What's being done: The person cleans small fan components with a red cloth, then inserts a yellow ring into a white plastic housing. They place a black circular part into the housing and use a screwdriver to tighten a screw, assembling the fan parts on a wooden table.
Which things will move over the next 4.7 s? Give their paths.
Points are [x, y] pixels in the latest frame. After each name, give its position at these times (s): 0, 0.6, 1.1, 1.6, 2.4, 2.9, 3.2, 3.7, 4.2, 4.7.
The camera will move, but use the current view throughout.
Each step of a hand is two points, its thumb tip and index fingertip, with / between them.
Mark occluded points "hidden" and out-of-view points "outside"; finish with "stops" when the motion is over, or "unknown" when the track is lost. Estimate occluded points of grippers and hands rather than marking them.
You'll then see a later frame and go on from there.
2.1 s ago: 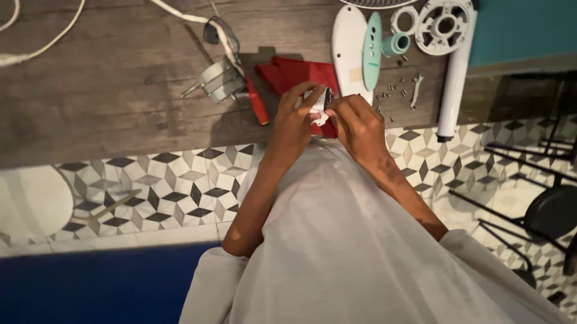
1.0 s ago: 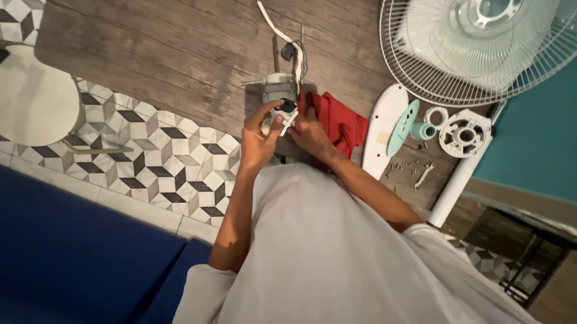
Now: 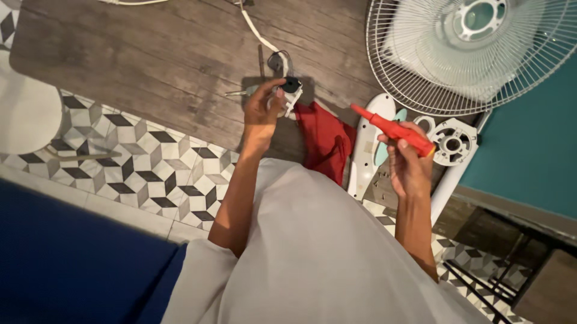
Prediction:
white plastic gearbox housing with black cap: [289, 95] [311, 80] [318, 74] [319, 74] [309, 76] [307, 75] [306, 74] [305, 72] [305, 78] [312, 75]
red-handled screwdriver: [377, 121] [426, 140] [430, 137] [429, 136] [420, 128] [417, 123] [413, 128] [408, 133] [402, 144] [401, 155]
left hand: [283, 93]/[285, 83] [308, 82]/[310, 69] [316, 79]/[318, 67] [318, 80]/[320, 66] [307, 86]/[313, 60] [301, 85]/[313, 60] [297, 86]/[311, 61] [296, 85]/[308, 60] [298, 92]/[310, 64] [300, 88]/[316, 61]
right hand: [398, 140]/[401, 123] [472, 175]/[463, 156] [473, 174]/[465, 160] [468, 175]/[461, 160] [445, 157]/[463, 143] [450, 155]/[463, 144] [450, 148]/[455, 140] [444, 152]/[443, 151] [424, 170]/[433, 158] [431, 175]/[422, 178]

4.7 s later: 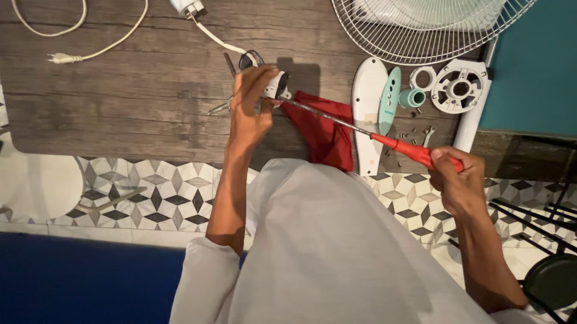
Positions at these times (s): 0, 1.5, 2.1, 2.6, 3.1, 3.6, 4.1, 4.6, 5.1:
white plastic gearbox housing with black cap: [277, 86] [316, 97] [311, 98] [304, 96] [300, 103] [300, 103] [299, 106] [290, 105] [278, 100]
red-handled screwdriver: [395, 144] [452, 163] [443, 163] [424, 157] [432, 140] [428, 136] [421, 135] [412, 123] [398, 122]
left hand: [270, 101]/[276, 72] [322, 99]/[320, 78] [319, 100]/[317, 79] [313, 96]/[307, 78] [307, 110]/[306, 88] [309, 110]/[307, 88] [310, 114]/[308, 94] [301, 111]/[299, 92] [286, 106]/[285, 86]
right hand: [435, 153]/[428, 156] [512, 196]/[496, 182] [496, 202]/[489, 182] [456, 195]/[465, 173] [465, 156]/[477, 145] [479, 139]/[480, 131] [472, 137]/[481, 129] [452, 138]/[461, 124] [440, 129]/[436, 125]

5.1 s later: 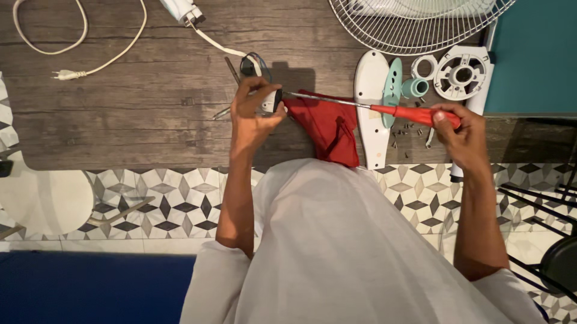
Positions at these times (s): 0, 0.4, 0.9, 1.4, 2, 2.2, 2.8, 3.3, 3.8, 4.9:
white plastic gearbox housing with black cap: [271, 101] [276, 107] [280, 109] [286, 115] [297, 132] [304, 138] [320, 145] [320, 147] [302, 132] [260, 108]
red-handled screwdriver: [393, 111] [399, 113] [436, 101] [327, 93] [311, 96] stops
gray metal fan motor: [233, 110] [233, 110] [233, 110] [233, 110] [233, 110] [233, 110] [233, 110] [243, 107] [251, 110] [231, 102]
left hand: [280, 106]/[277, 86] [287, 109]/[284, 91] [289, 110]/[280, 90] [265, 102]/[284, 98] [276, 113]/[300, 118] [279, 116]/[305, 123] [273, 139]/[261, 132] [260, 124]/[246, 89] [266, 118]/[249, 102] [229, 94]/[240, 99]
right hand: [436, 113]/[432, 110] [448, 108]/[444, 115] [487, 110]/[481, 118] [342, 112]/[347, 100] [311, 147]/[318, 112] [306, 154]/[307, 121] [324, 153]/[324, 133] [333, 145]/[315, 131] [314, 137]/[303, 118] [265, 117]/[273, 90]

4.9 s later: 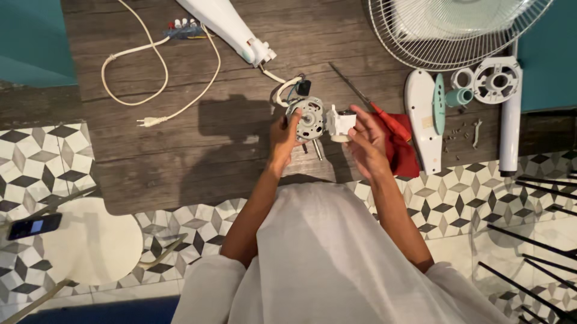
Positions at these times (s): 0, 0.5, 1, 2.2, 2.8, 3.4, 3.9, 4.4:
white plastic gearbox housing with black cap: [341, 123] [324, 122] [326, 122] [328, 125] [324, 123] [317, 124] [315, 126] [320, 128]
left hand: [299, 111]/[303, 115] [304, 115]/[304, 121] [311, 113]/[310, 114] [304, 113]/[307, 116] [296, 110]/[307, 119] [296, 113]/[302, 116] [294, 114]/[302, 115] [315, 130]/[307, 115]
right hand: [349, 132]/[351, 107] [326, 133]/[338, 108] [325, 132]/[336, 109] [328, 156]/[340, 113] [321, 146]/[333, 108] [318, 146]/[328, 119] [317, 146]/[325, 119] [318, 145]/[330, 119]

